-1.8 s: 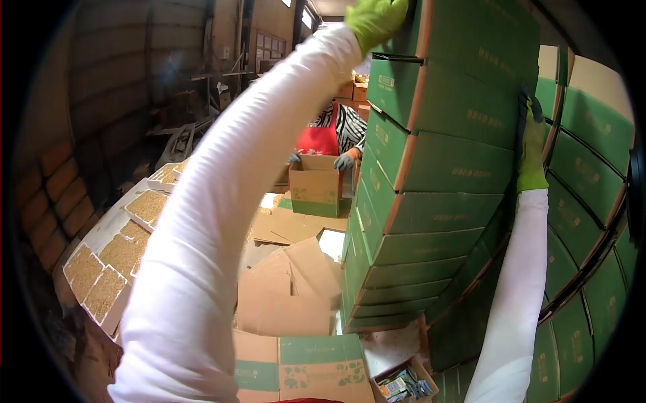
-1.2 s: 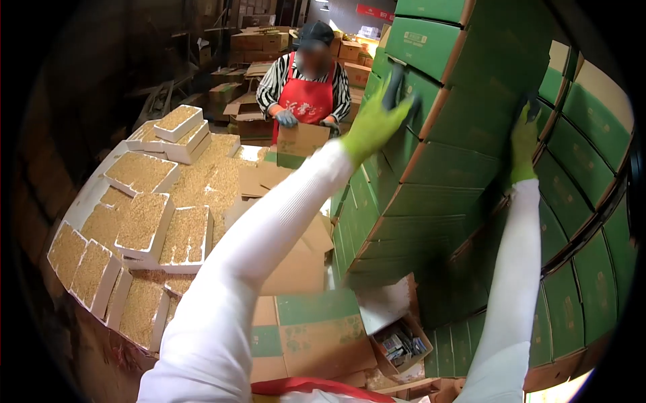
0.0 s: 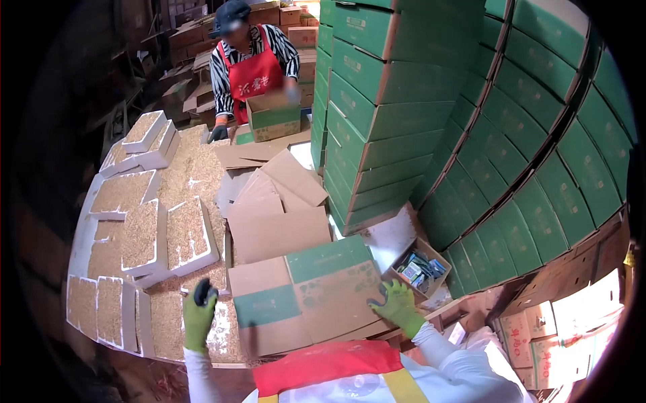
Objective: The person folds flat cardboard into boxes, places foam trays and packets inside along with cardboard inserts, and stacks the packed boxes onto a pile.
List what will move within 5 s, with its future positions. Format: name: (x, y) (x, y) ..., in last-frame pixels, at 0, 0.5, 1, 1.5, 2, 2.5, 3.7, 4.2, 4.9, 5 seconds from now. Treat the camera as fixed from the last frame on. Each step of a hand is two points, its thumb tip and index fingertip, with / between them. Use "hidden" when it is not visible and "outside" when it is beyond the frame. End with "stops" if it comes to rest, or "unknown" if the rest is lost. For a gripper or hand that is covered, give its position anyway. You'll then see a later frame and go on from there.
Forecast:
tall stack of green boxes: (389, 111) (394, 68) (371, 107) (386, 125) (392, 133) (391, 134) (418, 99) (392, 138) stops
green and brown cardboard box: (308, 294) (311, 284) (311, 284) (311, 284) (311, 284) (311, 284) (311, 284) (316, 281) (308, 288) (307, 289)
left hand: (217, 294)/(209, 281) outside unknown
right hand: (368, 306)/(382, 281) (329, 226)/(338, 220) (333, 215)/(340, 213) (351, 200)/(351, 201) (411, 194)/(423, 192) (419, 186)/(438, 181) (348, 215)/(358, 204) (382, 295)/(399, 278) (364, 263)/(382, 241) (362, 259)/(378, 244)

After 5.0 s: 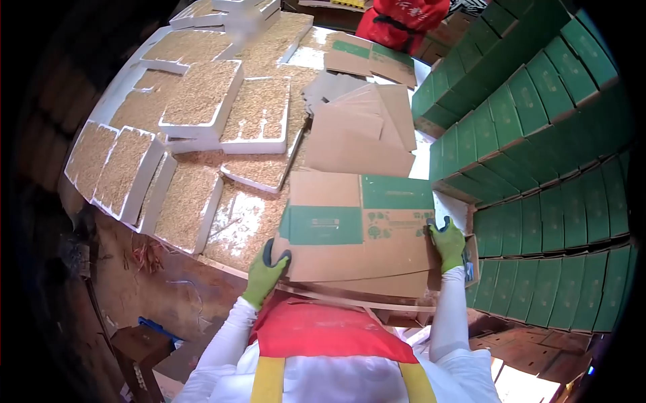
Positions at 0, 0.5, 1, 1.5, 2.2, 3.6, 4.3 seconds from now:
green and brown cardboard box: (358, 227) (352, 228) (341, 227) (332, 236) (340, 252) (353, 230) (367, 227)
left hand: (288, 256)/(273, 239) (291, 242)/(280, 221) (288, 235)/(283, 232) (281, 251)/(272, 225) (271, 233)/(286, 210) (329, 249)/(343, 232) (332, 233)/(294, 187)
right hand: (428, 227)/(446, 221) (418, 240)/(443, 234) (413, 260)/(423, 256) (413, 272)/(416, 266) (412, 275)/(433, 244) (373, 339)/(375, 284) (436, 223)/(433, 218)

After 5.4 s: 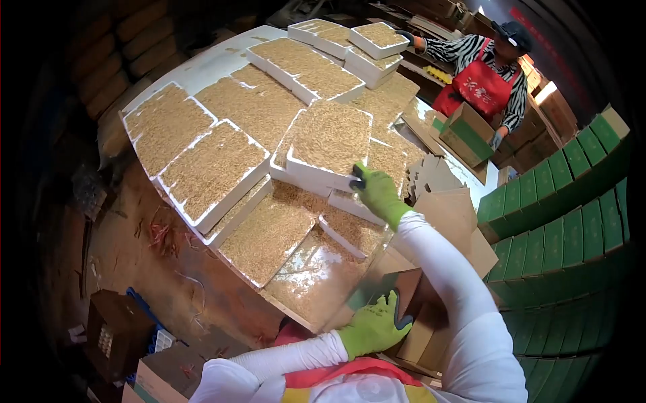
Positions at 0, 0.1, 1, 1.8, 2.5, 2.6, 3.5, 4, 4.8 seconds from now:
green and brown cardboard box: (419, 322) (419, 318) (431, 328) (423, 326) (422, 332) (422, 332) (422, 332) (422, 332) (426, 324)
foam tray of sawdust: (331, 140) (354, 155) (462, 241) (415, 324) (415, 331) (415, 331) (415, 331) hidden hidden
brown cardboard insert sheet: (432, 252) (432, 252) (432, 252) (432, 252) (434, 262) (440, 264) (447, 304) (410, 320) (394, 312)
small blue packet: hidden hidden hidden hidden hidden hidden (503, 349) (454, 350) hidden
left hand: (407, 320)/(393, 300) (406, 319)/(392, 298) (403, 320)/(404, 296) (393, 309)/(390, 295) (436, 250)/(441, 237) (446, 252)/(450, 242) (435, 329)/(448, 327) (394, 348)/(399, 341) (399, 320)/(407, 297)
right hand: (353, 186)/(358, 173) (393, 194)/(394, 183) (509, 266)/(496, 256) (443, 335)/(451, 340) (484, 374)/(490, 370) (479, 364)/(487, 361) (490, 353)/(500, 345) (460, 370)/(472, 363) (434, 340)/(454, 323)

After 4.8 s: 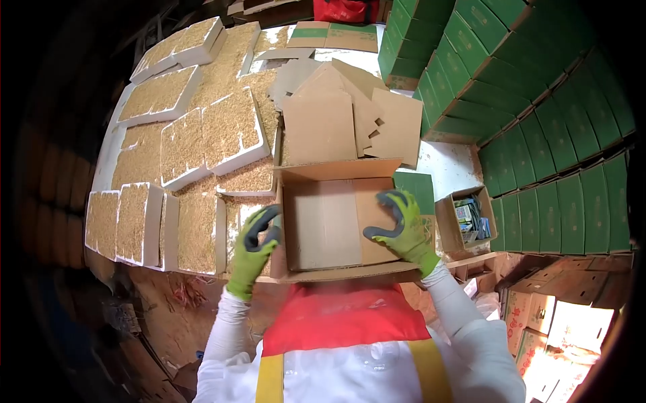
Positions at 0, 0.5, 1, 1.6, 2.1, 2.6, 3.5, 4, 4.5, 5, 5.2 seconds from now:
green and brown cardboard box: (343, 220) (345, 221) (396, 187) (473, 159) (486, 159) (467, 156) (466, 160) (470, 169) stops
green and brown cardboard box: (419, 196) (419, 196) (419, 196) (419, 196) (419, 196) (341, 217) (343, 223) (354, 225) (334, 233) (281, 256) (292, 275)
brown cardboard insert sheet: (325, 224) (325, 224) (390, 186) (472, 158) (486, 169) (478, 161) (477, 166) stops
small cardboard box of packets: (466, 220) (466, 220) (466, 220) (462, 238) stops
left hand: (281, 236)/(272, 210) (304, 222)/(301, 213) (337, 193)/(355, 185) (438, 164)/(421, 155) (467, 147)/(461, 150) (460, 146)/(429, 141) (450, 167)/(427, 160) (370, 170)/(361, 152) (285, 279)/(259, 251) (265, 220)/(265, 173) (314, 261)/(318, 239)
right hand: (369, 231)/(381, 200) (366, 225)/(396, 193) (467, 205)/(476, 188) (453, 264)/(457, 268) (446, 275)/(450, 272) (425, 200)/(441, 192) (396, 220)/(424, 204) (400, 217)/(427, 200) (405, 256)/(425, 241) (374, 212)/(381, 181) (369, 185)/(363, 165)

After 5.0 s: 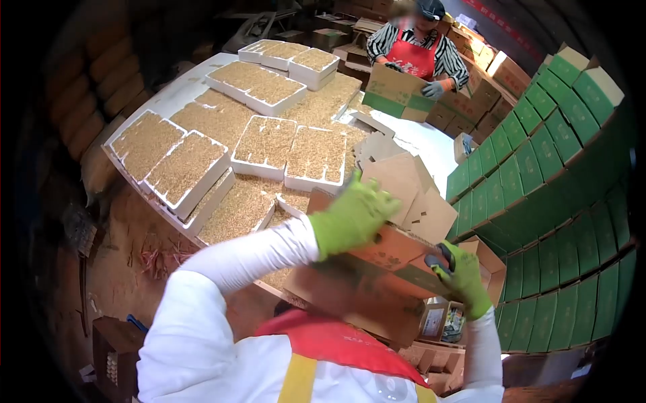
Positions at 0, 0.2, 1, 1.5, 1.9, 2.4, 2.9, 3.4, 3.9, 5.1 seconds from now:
green and brown cardboard box: (368, 267) (376, 282) (391, 260) (401, 265) (400, 267) (363, 274) (361, 262) (360, 263) (367, 265) (371, 277)
foam tray of sawdust: (316, 157) (316, 157) (316, 157) (316, 157) (316, 157) (316, 157) (321, 161) (329, 164) (387, 158) (360, 280)
left hand: (364, 238)/(386, 207) (393, 279)/(410, 262) (383, 271)/(393, 252) (393, 255)/(403, 218) (386, 260)/(361, 218) (318, 268)/(303, 244) (316, 268)/(302, 242) (322, 265)/(301, 239) (325, 259)/(308, 231) (331, 224)/(327, 219)
right hand: (431, 266)/(441, 248) (437, 246)/(434, 234) (437, 311)/(441, 265) (447, 189)/(447, 172) (458, 244)/(440, 262) (409, 280)/(409, 265) (350, 191)/(350, 178) (349, 173)/(349, 174) (438, 175)/(432, 169) (404, 278)/(411, 275)

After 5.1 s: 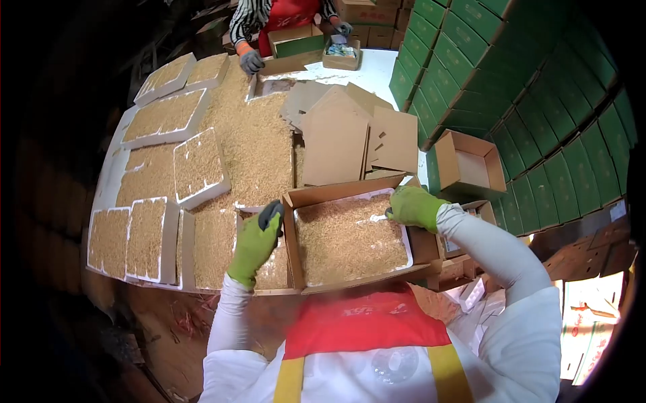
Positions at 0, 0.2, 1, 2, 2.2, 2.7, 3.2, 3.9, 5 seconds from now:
green and brown cardboard box: (358, 237) (358, 237) (358, 237) (358, 237) (351, 232) (393, 178) (455, 154) (473, 165) (456, 147)
foam tray of sawdust: (351, 239) (346, 239) (338, 243) hidden hidden hidden hidden hidden hidden
brown cardboard insert sheet: (334, 149) (334, 149) (308, 116) (359, 236) (355, 231) (379, 178) (469, 151) (481, 167) (476, 150)
green and brown cardboard box: (424, 209) (424, 209) (424, 209) (424, 209) (424, 209) (424, 209) (424, 209) (424, 209) (341, 229)
left hand: (282, 211)/(278, 206) (299, 162)/(291, 152) (290, 137)/(287, 130) (288, 249)/(279, 221) (313, 249)/(306, 228) (340, 182)/(348, 183) (420, 149)/(422, 152) (443, 163)/(440, 161) (259, 204)/(264, 217)
right hand: (391, 215)/(397, 208) (389, 223)/(391, 217) (467, 224)/(475, 220) (423, 221)/(424, 198) (379, 235)/(399, 208) (459, 179)/(455, 163) (501, 185)/(500, 180) (494, 216)/(489, 208) (336, 206)/(340, 184)

